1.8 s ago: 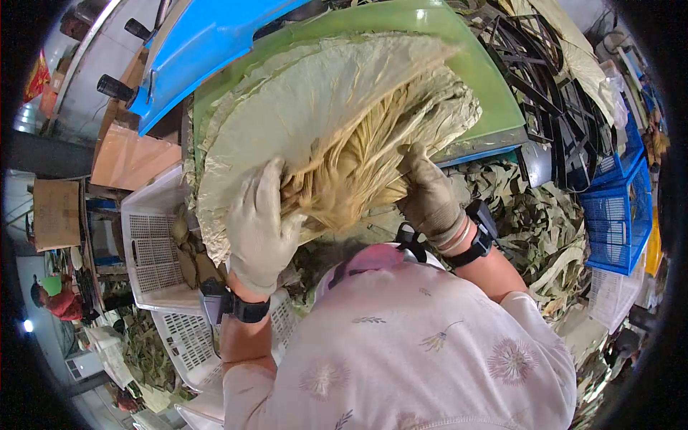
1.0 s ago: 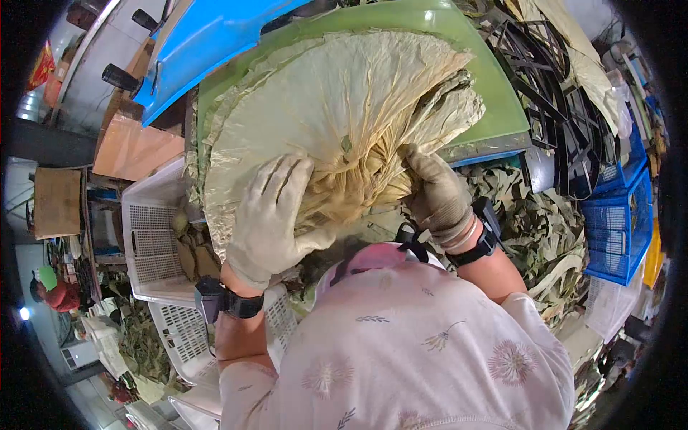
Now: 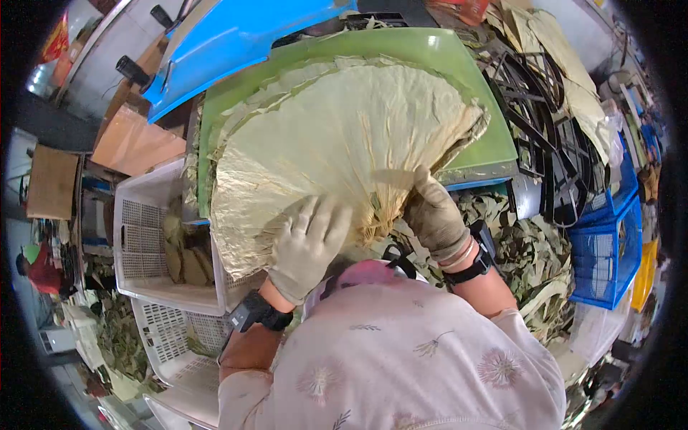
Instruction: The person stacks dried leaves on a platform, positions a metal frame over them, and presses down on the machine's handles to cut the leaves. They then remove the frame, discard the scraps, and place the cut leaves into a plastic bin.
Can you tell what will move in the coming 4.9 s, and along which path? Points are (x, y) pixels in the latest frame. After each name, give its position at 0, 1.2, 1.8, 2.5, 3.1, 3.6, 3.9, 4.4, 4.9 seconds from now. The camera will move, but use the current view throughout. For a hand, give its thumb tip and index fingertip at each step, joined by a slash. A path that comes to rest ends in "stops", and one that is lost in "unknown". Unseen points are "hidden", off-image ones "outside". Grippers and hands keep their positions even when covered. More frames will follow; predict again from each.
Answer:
stack of dried lotus leaves: (344, 150) (294, 177) (289, 79) (317, 42) (325, 52) (328, 58) (319, 47) (363, 188) (348, 187)
left hand: (331, 233)/(343, 205) (297, 253)/(291, 237) (246, 195)/(254, 175) (214, 136)/(226, 110) (248, 135)/(254, 114) (273, 144)/(275, 134) (247, 151)/(250, 134) (253, 176)/(264, 147) (237, 176)/(249, 145)
right hand: (418, 172)/(384, 173) (390, 211)/(381, 185) (461, 147)/(424, 119) (466, 119)/(440, 92) (460, 116)/(440, 96) (471, 118)/(446, 92) (480, 117)/(457, 90) unknown

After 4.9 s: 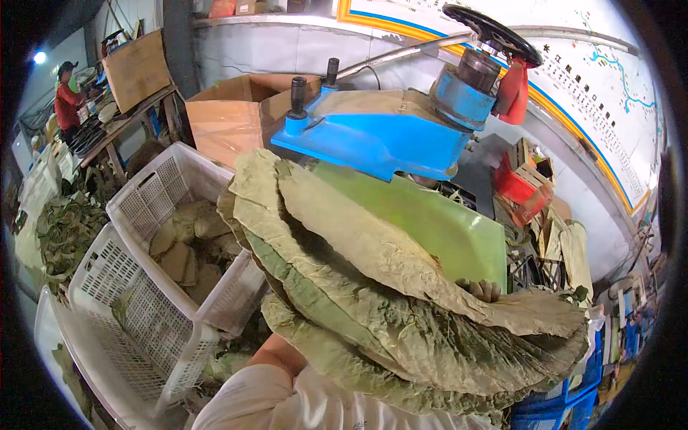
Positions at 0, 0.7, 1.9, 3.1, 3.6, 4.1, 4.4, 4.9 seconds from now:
stack of dried lotus leaves: (392, 301) (387, 310) (420, 205) (414, 227) (417, 242) (427, 229) (430, 217) (425, 233)
left hand: (325, 244)/(344, 230) (341, 239)/(367, 225) (331, 222)/(337, 207) (321, 229)/(331, 213) (319, 223)/(333, 219) (321, 227)/(333, 218) (341, 238)/(333, 219) (331, 236)/(342, 224)

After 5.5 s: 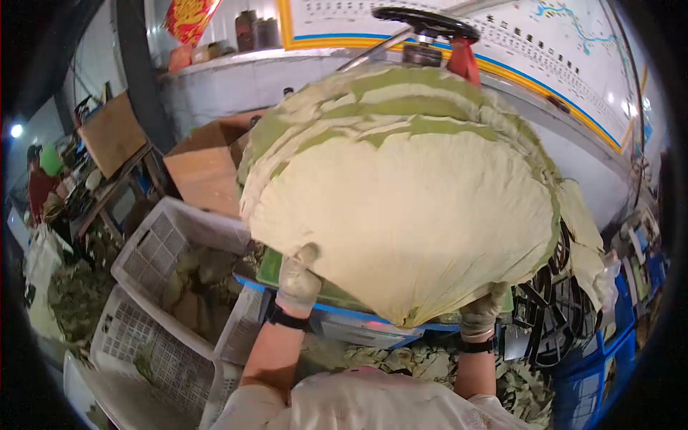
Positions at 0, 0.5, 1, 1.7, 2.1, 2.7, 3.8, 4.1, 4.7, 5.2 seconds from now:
stack of dried lotus leaves: (398, 204) (402, 254) (407, 272) (413, 262) (423, 261) (416, 258) (423, 259) (427, 258) (438, 258) (425, 260)
left hand: (311, 249)/(318, 229) (324, 290)/(328, 279) (324, 272)/(331, 264) (421, 303)/(420, 289) (406, 291)/(406, 281) (411, 316)/(405, 285) (412, 320)/(411, 277) (404, 310)/(411, 277) (434, 312)/(435, 275) (418, 317)/(424, 283)
right hand: (502, 283)/(485, 264) (475, 301)/(476, 286) (473, 275)/(469, 269) (461, 266)/(464, 264) (463, 273)/(467, 271) (463, 277)/(471, 268) (452, 284)/(470, 265) (451, 283)/(472, 263) (456, 281)/(469, 266) (469, 270)/(467, 267)

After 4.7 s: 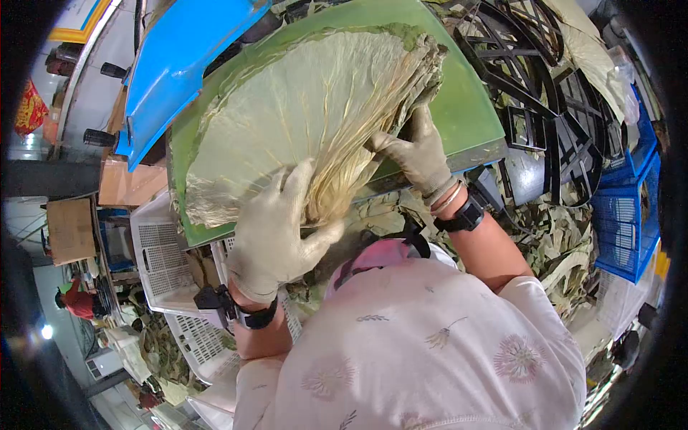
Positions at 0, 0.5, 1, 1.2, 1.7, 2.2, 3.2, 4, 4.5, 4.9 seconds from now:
stack of dried lotus leaves: (312, 124) (313, 126) (300, 111) (302, 116) (301, 123) (290, 132) (284, 131) (281, 131) (302, 118) (299, 121)
fan-shaped black metal cutting frame: (570, 134) (570, 134) (570, 134) (570, 134) (570, 134) (578, 123) (382, 57) (229, 152) (279, 110) (282, 108)
left hand: (336, 223)/(307, 163) (341, 212)/(316, 169) (323, 212)/(296, 166) (327, 211)/(305, 162) (329, 207)/(304, 166) (312, 198)/(295, 170) (326, 209)/(297, 187) (316, 212)/(298, 190) (322, 203)/(311, 177) (320, 204)/(310, 179)
right hand: (373, 135)/(395, 95) (399, 99)/(400, 92) (387, 95)/(391, 87) (390, 98)/(394, 84) (521, 94)/(535, 80) (557, 106)/(563, 111) (476, 149)/(476, 132) (297, 168)/(293, 155) (316, 167)/(313, 156) (316, 167)/(312, 159)

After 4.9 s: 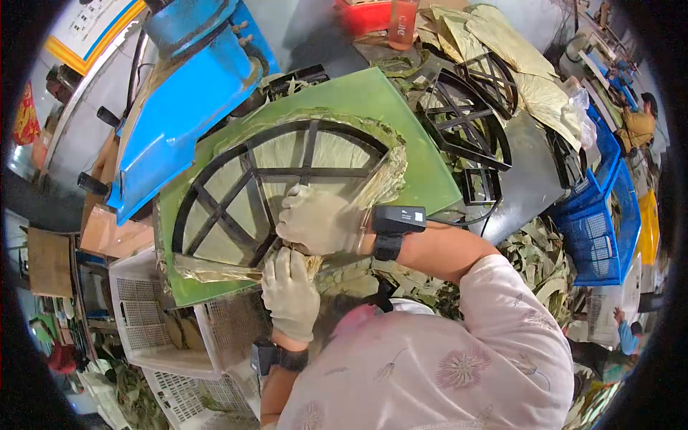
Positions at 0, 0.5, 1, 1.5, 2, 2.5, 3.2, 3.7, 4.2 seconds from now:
fan-shaped black metal cutting frame: (271, 188) (253, 198) (251, 201) (255, 197) (260, 192) (267, 190) (273, 188) (352, 150) (352, 150)
blue press swing arm with handles: (181, 113) (181, 113) (181, 113) (181, 113) (181, 113) (190, 119) (182, 180) (221, 161) (241, 159)
left hand: (303, 271)/(295, 250) (300, 271)/(290, 252) (226, 269)/(219, 255) (237, 260)/(233, 251) (92, 199)/(95, 199) (84, 171)/(83, 164) (102, 228)/(101, 230) (169, 274)/(160, 232) (130, 247)/(108, 241)
right hand: (299, 240)/(295, 232) (297, 238)/(291, 231) (289, 241)/(288, 231) (290, 204)/(284, 171) (287, 203)/(283, 169) (290, 200)/(285, 168) (290, 198)/(287, 168) (285, 197)/(282, 165) (277, 171)/(258, 161)

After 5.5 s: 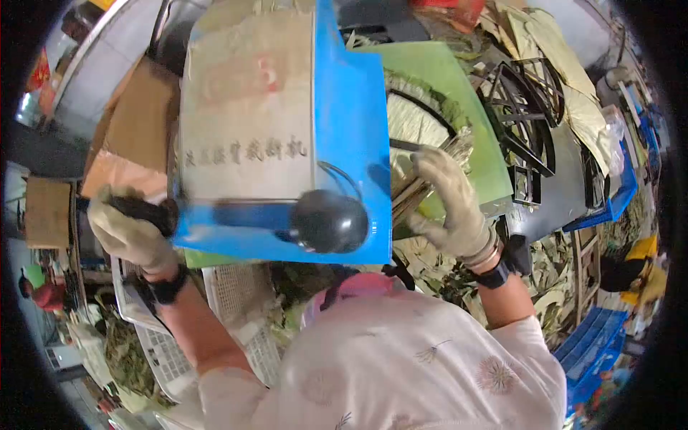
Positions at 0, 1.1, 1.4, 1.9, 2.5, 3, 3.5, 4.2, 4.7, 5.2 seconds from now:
stack of dried lotus leaves: (419, 129) (419, 129) (419, 129) (419, 129) (419, 129) (419, 129) (419, 129) (419, 129) (419, 129) (326, 167)
fan-shaped black metal cutting frame: (419, 127) (419, 127) (419, 127) (315, 152) (327, 154) (320, 160) (315, 164) (525, 161) (574, 190) (570, 179)
blue press swing arm with handles: (279, 134) (215, 62) stops
bunch of leaf scraps: hidden (314, 224) (302, 198) (467, 104) hidden hidden hidden hidden hidden hidden
left hand: (99, 206)/(112, 185) (246, 262)/(255, 249) (243, 258)/(256, 239) (339, 226)/(326, 208) (363, 221)/(365, 206) (365, 239)/(338, 196) (367, 249)/(333, 219) (337, 237)/(311, 207) (336, 224)/(314, 203) (350, 235)/(314, 203)
right hand: (410, 218)/(419, 162) (370, 216)/(344, 176) (360, 210)/(350, 159) (538, 195)/(542, 168) (563, 219)/(572, 210) (386, 177)/(361, 162) (368, 179)/(361, 173) (538, 221)/(541, 213) (569, 212)/(570, 208) (450, 125)/(447, 105)

